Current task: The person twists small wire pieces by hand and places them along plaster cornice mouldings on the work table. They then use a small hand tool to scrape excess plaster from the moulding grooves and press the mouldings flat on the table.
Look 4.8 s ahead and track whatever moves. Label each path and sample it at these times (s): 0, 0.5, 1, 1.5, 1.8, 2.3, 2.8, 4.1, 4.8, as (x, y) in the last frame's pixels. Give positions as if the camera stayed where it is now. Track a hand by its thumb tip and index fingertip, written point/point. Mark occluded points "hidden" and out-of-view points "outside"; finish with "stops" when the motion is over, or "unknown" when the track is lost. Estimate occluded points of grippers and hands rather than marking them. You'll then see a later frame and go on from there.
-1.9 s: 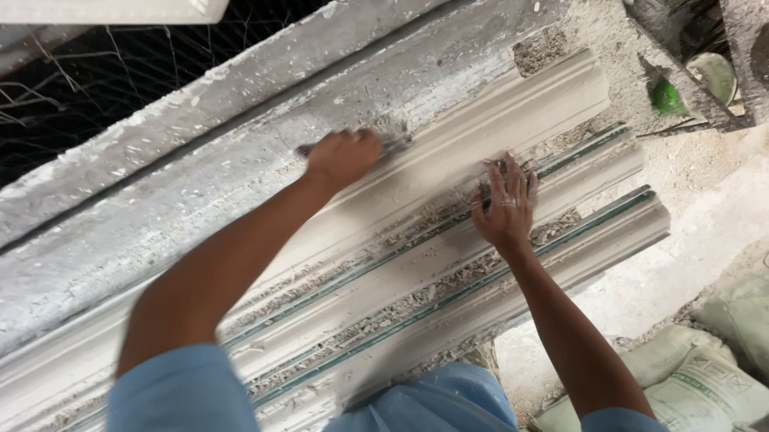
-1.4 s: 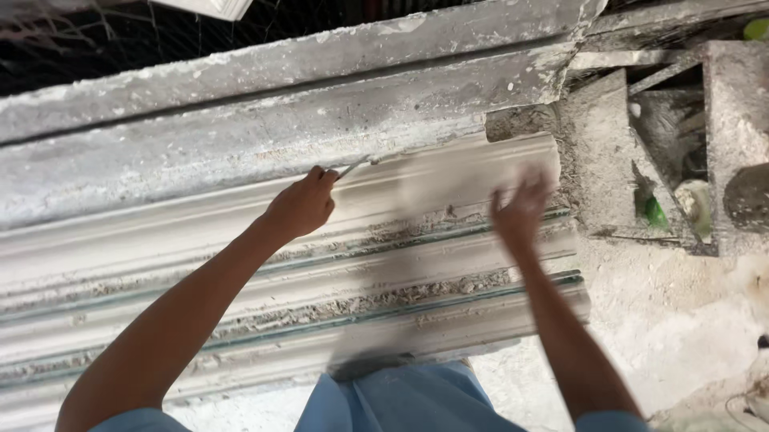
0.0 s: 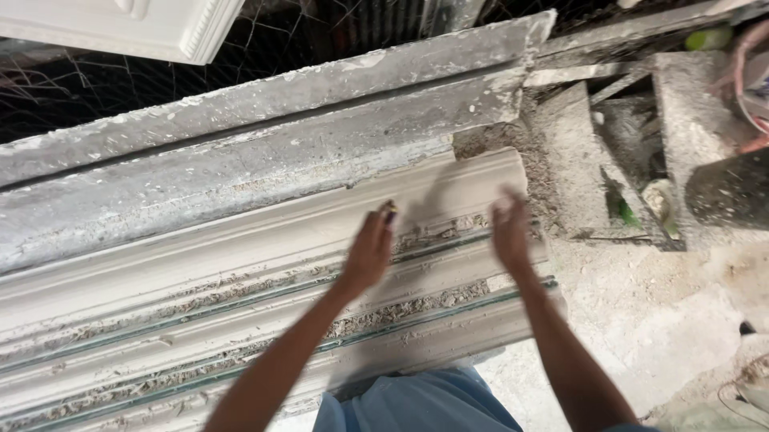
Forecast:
small scraping knife with purple handle: (389, 212) (548, 257) (552, 226) (515, 223) (527, 229) (523, 223) (545, 230) (550, 193) (525, 161)
left hand: (392, 226)/(395, 206) (447, 243)/(446, 237) (429, 200)/(413, 176) (422, 204)/(407, 182) (421, 207)/(405, 185) (424, 206)/(409, 184) stops
right hand: (498, 204)/(501, 185) (553, 280)/(549, 260) (552, 230)/(546, 219) (538, 234)/(530, 225) (537, 234)/(531, 224) (535, 233)/(533, 224) (535, 232)/(531, 223) (544, 202)/(538, 193) (526, 171)/(520, 168)

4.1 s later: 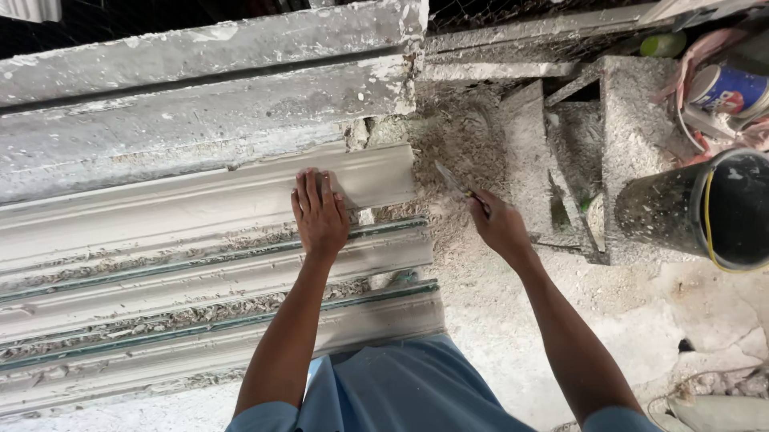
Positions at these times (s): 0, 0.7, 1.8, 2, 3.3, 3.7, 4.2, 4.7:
small scraping knife with purple handle: (469, 193) (447, 158) (445, 183) (475, 165) outside outside outside outside
left hand: (336, 196)/(324, 171) (337, 196)/(324, 172) (348, 187)/(334, 163) (357, 178)/(343, 151) outside outside outside outside
right hand: (460, 202)/(460, 192) (445, 169)/(444, 165) (443, 193)/(449, 199) (464, 186)/(471, 186) outside outside outside outside

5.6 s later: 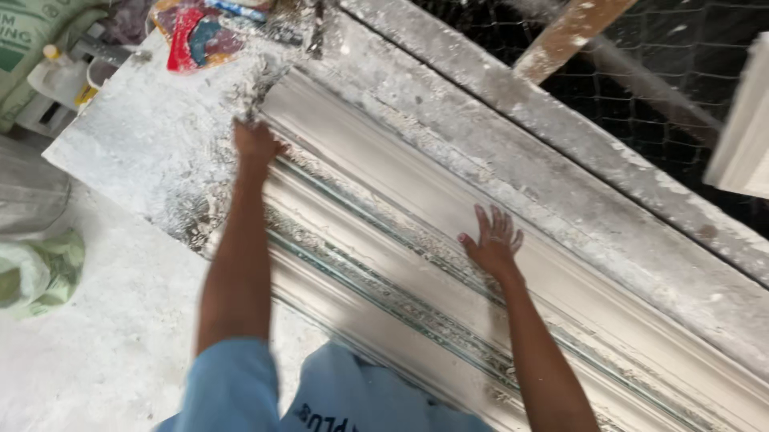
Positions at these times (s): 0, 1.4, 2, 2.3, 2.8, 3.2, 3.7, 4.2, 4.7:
small scraping knife with purple handle: (251, 119) (306, 148) (331, 166) (442, 240) (427, 224) (498, 260) (606, 329) (601, 331) (601, 337)
left hand: (275, 123)/(255, 112) (287, 153)/(307, 157) (318, 175)/(335, 177) (420, 238)/(430, 244) (416, 231)/(422, 231) (484, 265)/(491, 268) (592, 333)/(587, 331) (593, 338)/(592, 337) (592, 344)/(592, 341)
right hand: (456, 234)/(477, 202) (422, 309)/(449, 297) (418, 305)/(443, 296) (417, 306)/(440, 295) (395, 288)/(426, 282) (504, 361)/(528, 355) (543, 382)/(573, 378) (540, 399)/(559, 383) outside

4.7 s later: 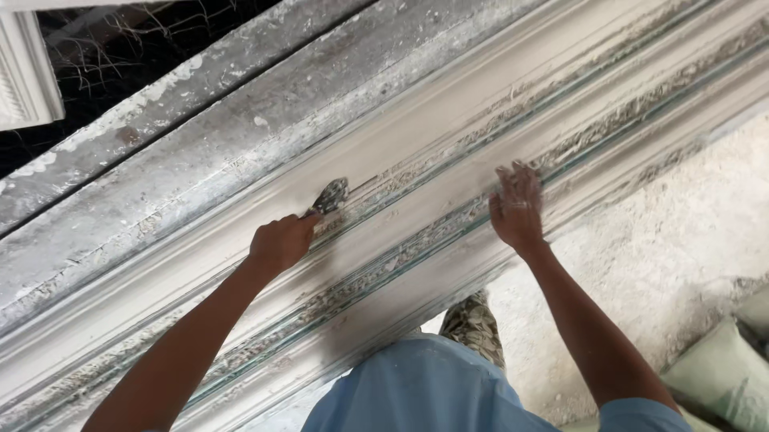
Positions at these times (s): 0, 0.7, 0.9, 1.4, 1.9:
small scraping knife with purple handle: (317, 210) (376, 171) (385, 171) (416, 153) (453, 135)
left hand: (314, 227)/(323, 216) (365, 193)/(374, 181) (379, 190)/(386, 181) (409, 175)/(415, 164) (447, 154)/(455, 147)
right hand: (495, 192)/(499, 167) (557, 97)/(566, 65) (558, 101)/(564, 70) (553, 116)/(567, 70) (550, 121)/(569, 75)

